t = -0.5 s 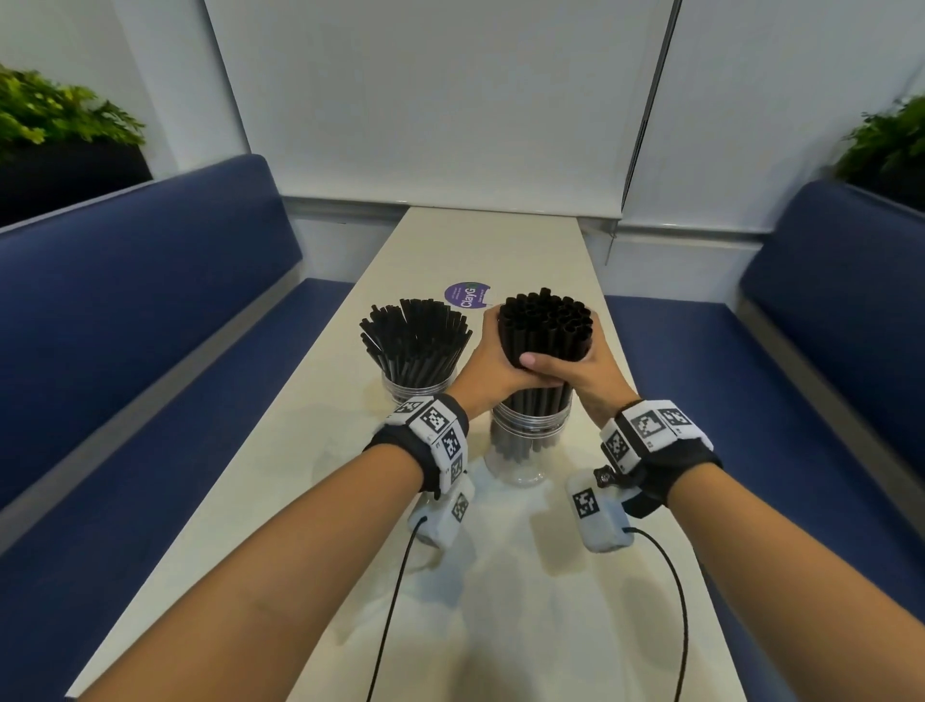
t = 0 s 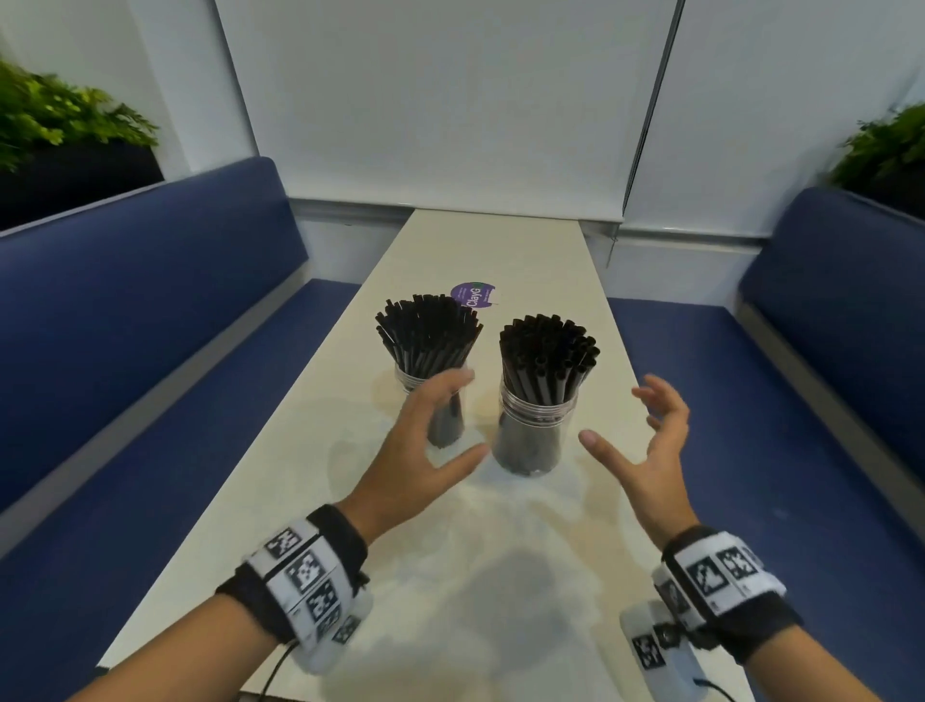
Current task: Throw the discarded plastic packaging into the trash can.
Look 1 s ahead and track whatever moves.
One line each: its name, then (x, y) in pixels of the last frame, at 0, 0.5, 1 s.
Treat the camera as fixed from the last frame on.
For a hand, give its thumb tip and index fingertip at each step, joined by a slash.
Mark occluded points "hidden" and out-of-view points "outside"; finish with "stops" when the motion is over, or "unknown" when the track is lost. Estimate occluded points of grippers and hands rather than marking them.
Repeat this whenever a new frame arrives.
clear plastic packaging: hidden (391, 513) (407, 398)
left hand: (491, 448)/(475, 373) (413, 502)/(370, 450) (398, 406)/(379, 386)
right hand: (592, 441)/(640, 375) (431, 519)/(426, 461) (392, 467)/(402, 367)

